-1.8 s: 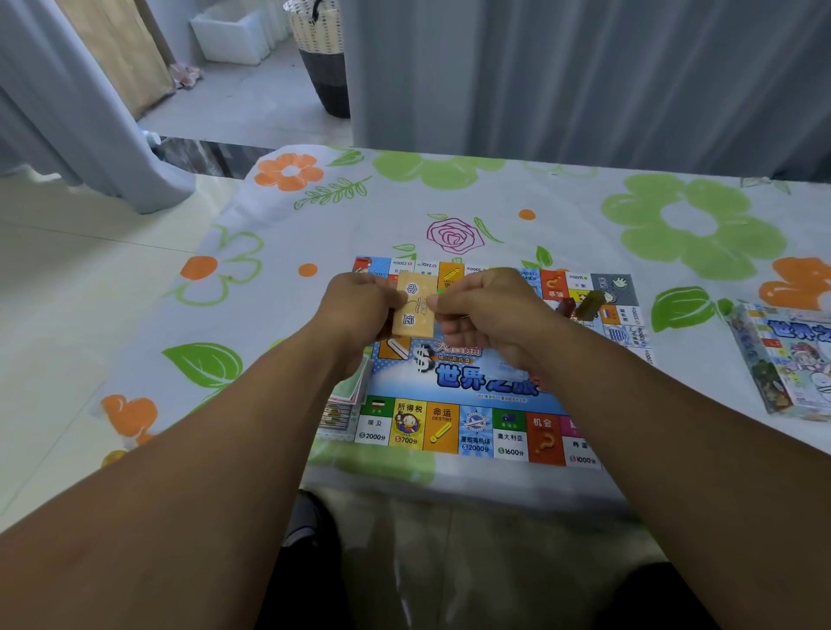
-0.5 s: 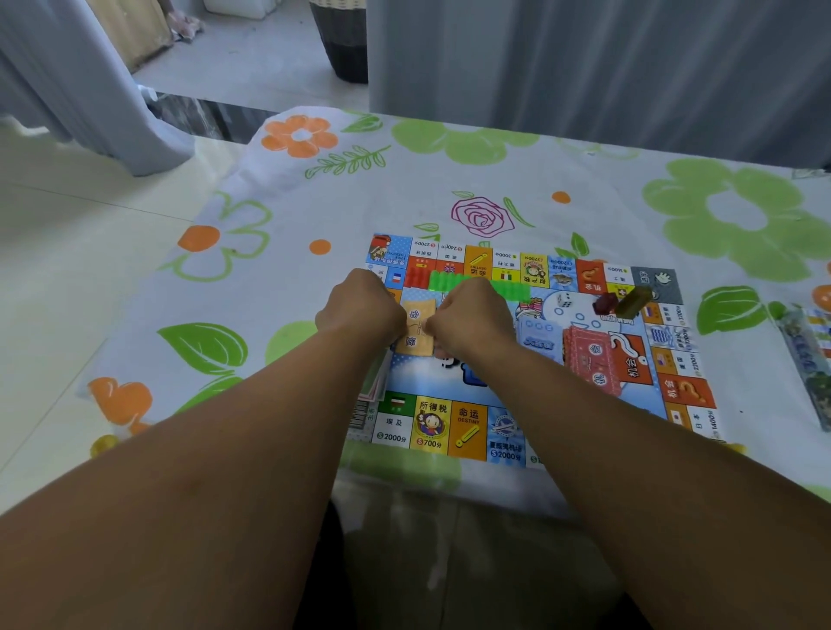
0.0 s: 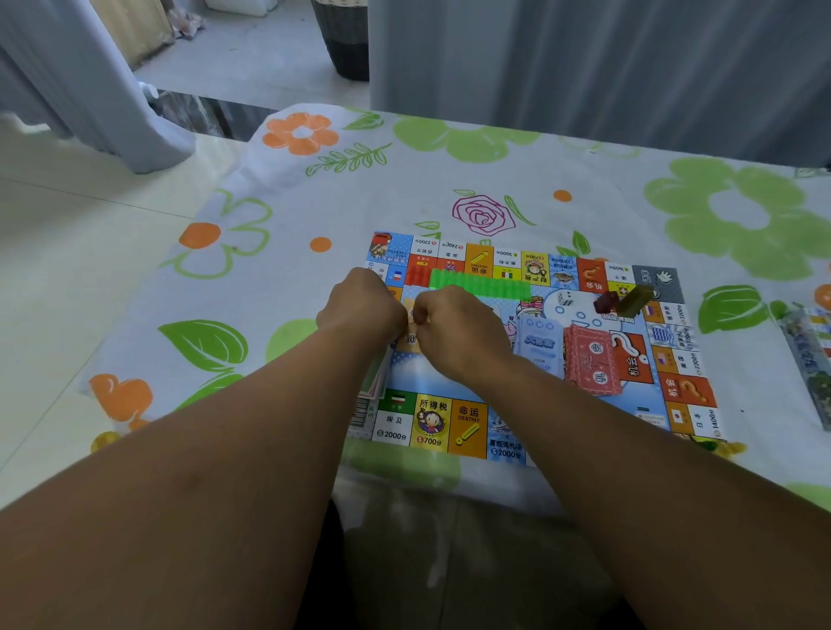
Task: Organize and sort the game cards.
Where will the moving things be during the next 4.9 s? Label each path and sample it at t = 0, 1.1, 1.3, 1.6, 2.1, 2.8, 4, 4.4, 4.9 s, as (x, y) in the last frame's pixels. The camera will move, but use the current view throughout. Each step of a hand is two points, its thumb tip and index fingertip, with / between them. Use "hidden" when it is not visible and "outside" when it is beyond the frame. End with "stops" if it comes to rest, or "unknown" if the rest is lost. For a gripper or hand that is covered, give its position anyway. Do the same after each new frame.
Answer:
orange card deck: (409, 331) (444, 326) stops
light blue card deck: (540, 344) (540, 344) (540, 344) (540, 344) (541, 351) (538, 348) (547, 319) (538, 315) (527, 322)
left hand: (403, 319)/(385, 301) (447, 288)/(446, 291) (512, 329)/(497, 318) (534, 367)/(519, 328) (528, 372)/(520, 331) (526, 367)/(514, 333) (549, 335)/(578, 326) (540, 321)/(566, 319) (525, 332)/(555, 330)
right hand: (421, 323)/(417, 321) (554, 299)/(551, 310) (592, 322)/(574, 317) (590, 334)/(568, 314) (556, 343)/(546, 320) (553, 332)/(545, 327) (524, 269)/(563, 306) (540, 262)/(540, 293) (562, 296)/(553, 292)

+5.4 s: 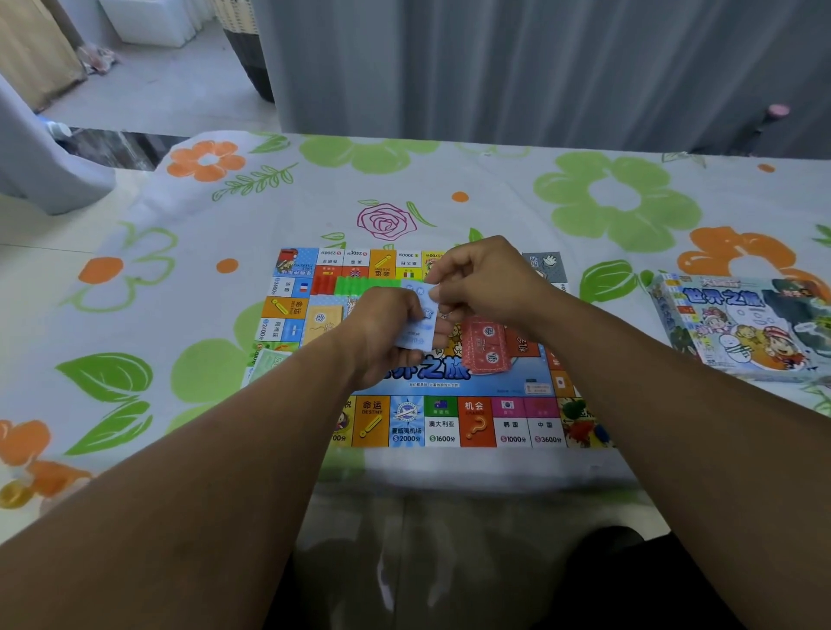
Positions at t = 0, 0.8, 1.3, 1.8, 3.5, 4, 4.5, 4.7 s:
left hand: (414, 317)/(436, 312) (406, 314)/(409, 317) (408, 313)/(411, 318) (388, 324)/(399, 321) (380, 307)/(384, 299) unknown
right hand: (437, 296)/(434, 290) (432, 310)/(441, 304) (435, 321)/(443, 311) (436, 325)/(450, 318) (450, 293)/(451, 289) (496, 336)/(473, 314) (502, 330)/(497, 325) (500, 327)/(490, 324)

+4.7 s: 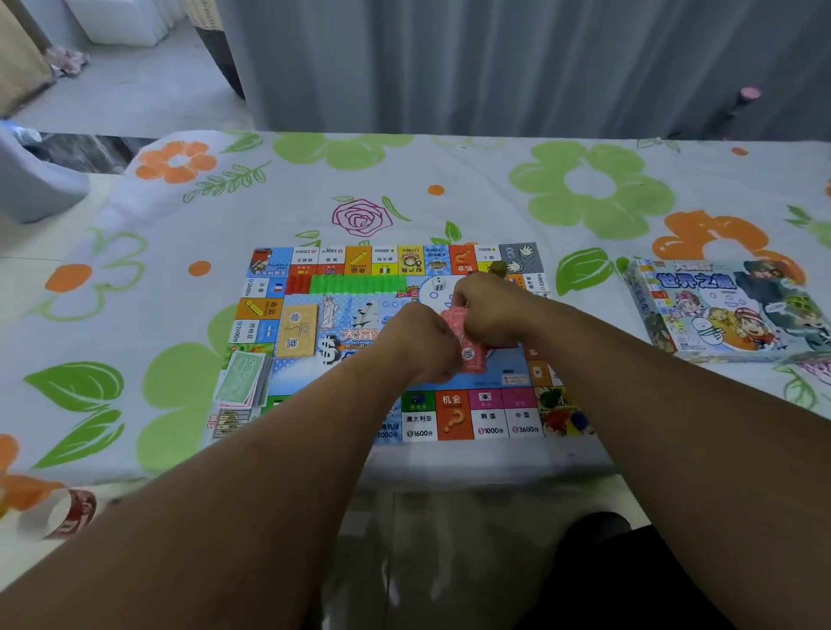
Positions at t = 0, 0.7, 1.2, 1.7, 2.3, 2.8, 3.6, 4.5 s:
red card deck: (465, 339) (467, 339) (450, 330) (439, 353) (440, 299) (431, 305) (433, 308) (463, 306)
left hand: (451, 368)/(446, 362) (457, 366)/(454, 360) (429, 321)/(435, 321) (461, 329)/(474, 313) (458, 299)/(467, 316) (454, 313)/(469, 314) (429, 324)/(451, 316) (459, 305)/(483, 303)
right hand: (476, 319)/(467, 317) (487, 316)/(478, 311) (465, 304)/(456, 295) (398, 271)/(419, 299) (425, 238)/(435, 272) (447, 273)/(437, 263) (453, 280)/(447, 271) (481, 284)/(477, 273)

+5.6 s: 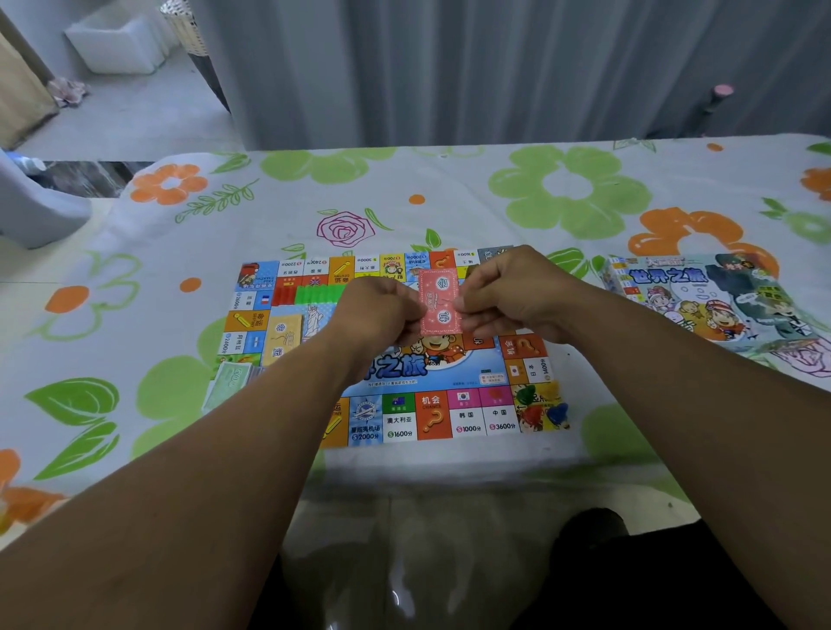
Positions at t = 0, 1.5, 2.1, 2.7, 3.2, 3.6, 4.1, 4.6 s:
red card deck: (440, 301) (472, 321) (479, 329) stops
left hand: (414, 312)/(416, 314) (452, 327)/(453, 326) (444, 326)/(457, 322) (454, 334)/(467, 326) (461, 342)/(472, 336) (455, 341)/(472, 334) (435, 326)/(450, 315) (386, 310)/(395, 302)
right hand: (456, 308)/(460, 304) (480, 318)/(489, 321) (490, 325)/(499, 330) (490, 320)/(500, 319) (484, 321)/(488, 310) (481, 328)/(476, 325) (485, 305)/(482, 306) (517, 296)/(517, 304)

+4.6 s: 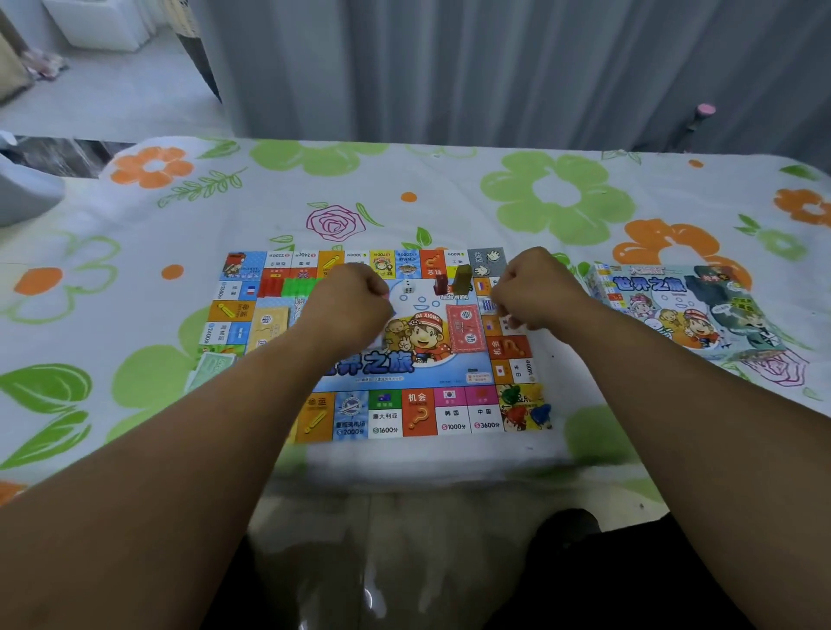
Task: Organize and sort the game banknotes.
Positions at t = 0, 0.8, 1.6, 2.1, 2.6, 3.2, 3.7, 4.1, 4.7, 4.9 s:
stack of game banknotes: (210, 369) (206, 381) (205, 383) (207, 384) (207, 387) (177, 369) (154, 424) (122, 411) (119, 427) (121, 417)
green game banknote: hidden hidden hidden hidden hidden hidden hidden hidden (169, 407) (185, 388)
left hand: (375, 306)/(385, 298) (193, 362)/(188, 365) (208, 382)/(201, 377) (204, 389)/(206, 379) (198, 391)/(206, 383) (194, 358)/(216, 342) (182, 398)/(224, 386) (150, 397)/(188, 378) (181, 407)/(180, 395) (176, 396)/(175, 389)
right hand: (505, 297)/(505, 305) (246, 353)/(263, 350) (235, 376)/(240, 367) (237, 380)/(243, 367) (238, 383)/(246, 367) (211, 361)/(215, 361) (201, 409)/(192, 416) (164, 389)/(187, 378) (176, 397)/(182, 401) (195, 383)/(203, 386)

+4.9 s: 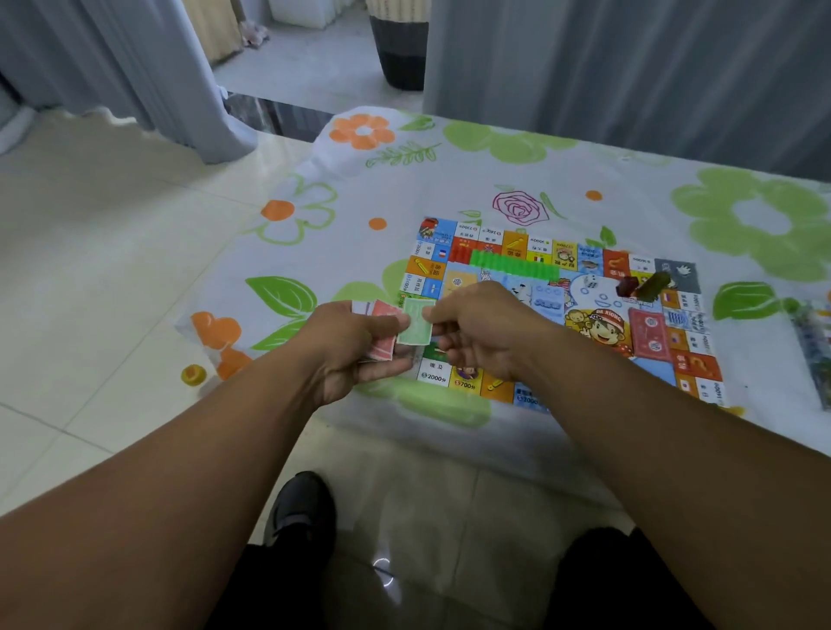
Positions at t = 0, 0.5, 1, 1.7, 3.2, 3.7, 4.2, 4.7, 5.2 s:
stack of game banknotes: (379, 330) (359, 315) (392, 327) (397, 323) (410, 327) (420, 324) (425, 325) (406, 326) (398, 326)
green game banknote: (417, 321) (407, 346) (414, 360) hidden hidden hidden hidden hidden hidden
pink game banknote: hidden hidden (398, 325) (450, 351) stops
purple game banknote: hidden hidden hidden hidden (416, 329) (481, 353) (489, 364) stops
pink game banknote: hidden hidden hidden hidden hidden (424, 324) (430, 326) (445, 329) (448, 352)
left hand: (408, 326)/(403, 320) (380, 303)/(388, 302) (407, 331)/(407, 315) (400, 322)/(415, 312) (421, 334)/(426, 319) (439, 335)/(442, 318) (428, 332)/(442, 316) (420, 338)/(424, 326) (411, 326)/(419, 320)
right hand: (424, 319)/(427, 323) (415, 340)/(429, 344) (418, 302)/(423, 320) (460, 345)/(475, 346) (451, 302)/(459, 317) (492, 338)/(497, 339) (493, 339)/(505, 341) (454, 315)/(461, 320) (456, 329)/(466, 329)

